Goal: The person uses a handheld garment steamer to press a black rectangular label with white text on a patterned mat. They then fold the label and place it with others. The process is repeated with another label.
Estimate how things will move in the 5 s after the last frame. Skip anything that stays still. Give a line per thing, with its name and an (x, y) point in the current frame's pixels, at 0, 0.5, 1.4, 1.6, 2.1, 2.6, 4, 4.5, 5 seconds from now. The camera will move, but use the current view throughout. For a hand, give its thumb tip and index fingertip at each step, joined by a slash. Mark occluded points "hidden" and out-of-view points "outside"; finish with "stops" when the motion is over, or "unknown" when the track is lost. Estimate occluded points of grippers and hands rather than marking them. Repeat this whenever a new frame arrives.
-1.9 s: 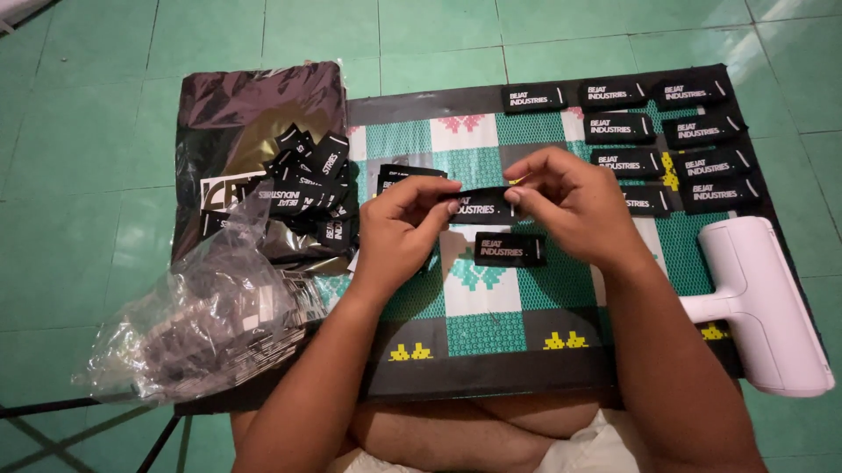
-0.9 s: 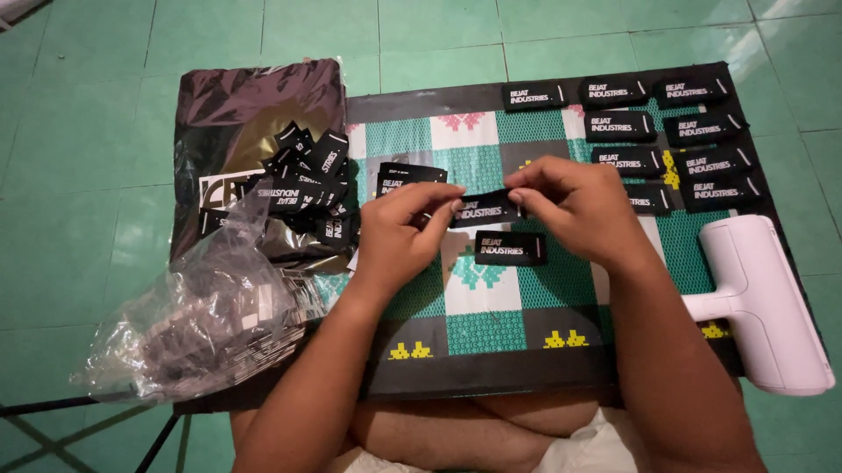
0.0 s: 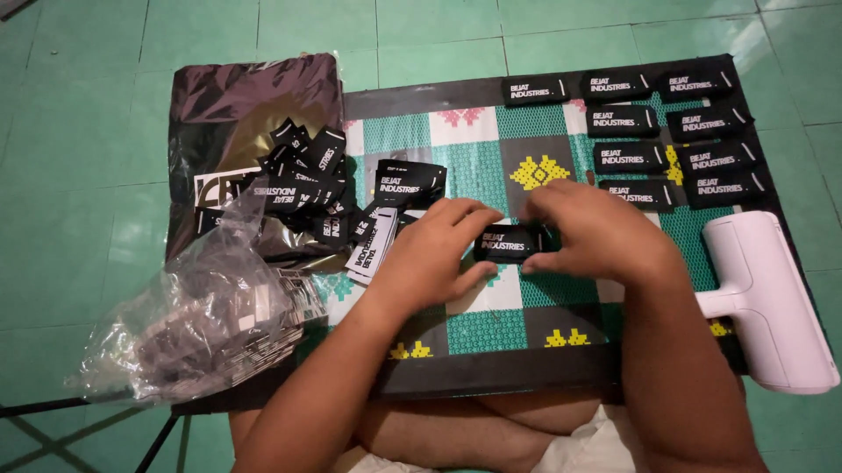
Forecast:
left hand: (493, 267)/(496, 217) (487, 266)/(485, 241) (487, 264)/(485, 246) (489, 264)/(486, 247) (490, 266)/(489, 244) (489, 266)/(488, 245) (489, 268)/(487, 243) (439, 206)/(441, 175) (418, 196)/(417, 190)
right hand: (529, 261)/(523, 210) (531, 268)/(523, 233) (534, 267)/(535, 248) (533, 263)/(534, 246) (537, 266)/(531, 239) (543, 269)/(532, 234) (538, 271)/(530, 236) (526, 253)/(535, 227) (521, 237)/(533, 223)

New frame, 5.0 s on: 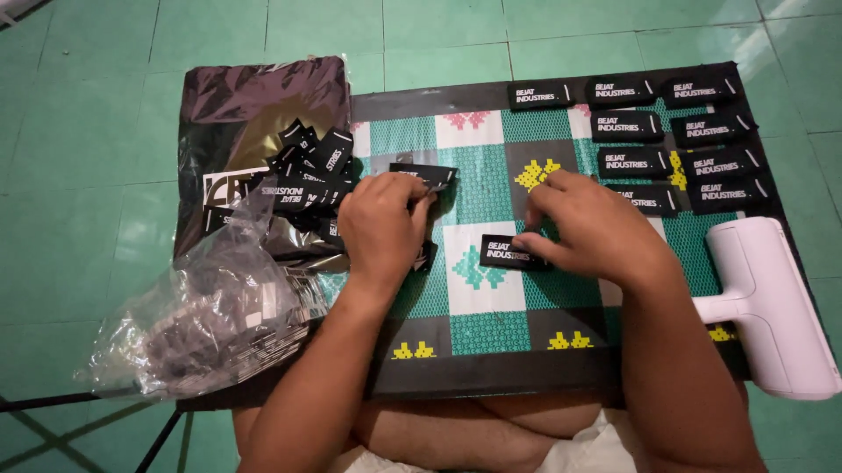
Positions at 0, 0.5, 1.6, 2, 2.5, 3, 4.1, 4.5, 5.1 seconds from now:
black label with white text: (424, 176) (445, 188) (517, 175) (517, 177) (512, 180) (501, 187) hidden hidden hidden
black label with white text: hidden hidden (443, 192) (430, 178) (419, 166) (477, 190) (496, 236) (499, 227) (520, 230)
left hand: (424, 198)/(423, 192) (446, 193)/(454, 199) (423, 207)/(422, 200) (428, 191)/(426, 184) (437, 187)/(430, 180) (479, 205)/(485, 212) (483, 219)/(484, 202) (482, 210)/(479, 196) (486, 231)/(497, 213)
right hand: (525, 239)/(537, 226) (513, 212)/(508, 180) (529, 190)/(517, 186) (526, 194)/(516, 185) (526, 196)/(514, 191) (510, 215)/(505, 205) (525, 231)/(509, 194) (519, 229)/(510, 190) (548, 240)/(548, 194)

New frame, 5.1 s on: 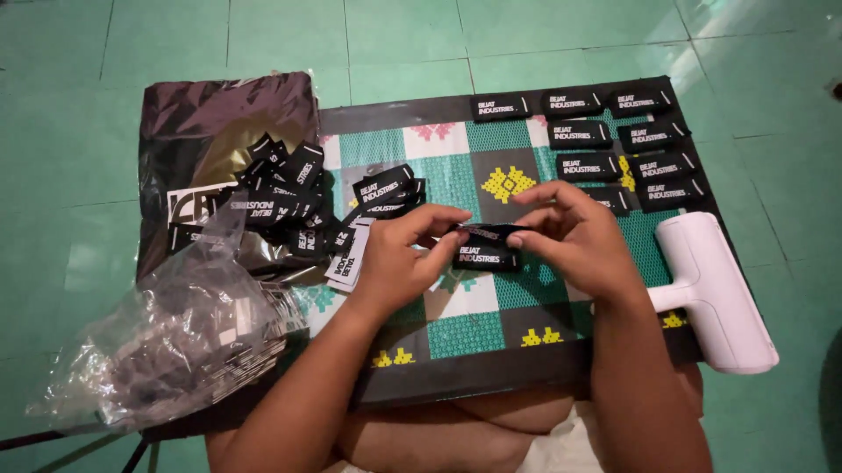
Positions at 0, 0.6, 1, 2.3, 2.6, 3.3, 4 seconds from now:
black label with white text: (489, 233) (493, 242) (492, 241) (485, 253) stops
left hand: (457, 235)/(467, 217) (468, 233)/(473, 224) (467, 232)/(469, 231) (469, 246)/(470, 225) (474, 281)/(477, 230) (471, 275)/(475, 241) (474, 275)/(480, 241)
right hand: (515, 242)/(513, 198) (516, 249)/(511, 205) (517, 243)/(515, 205) (520, 248)/(521, 231) (513, 273)/(519, 252) (511, 269)/(517, 257) (505, 278)/(513, 256)

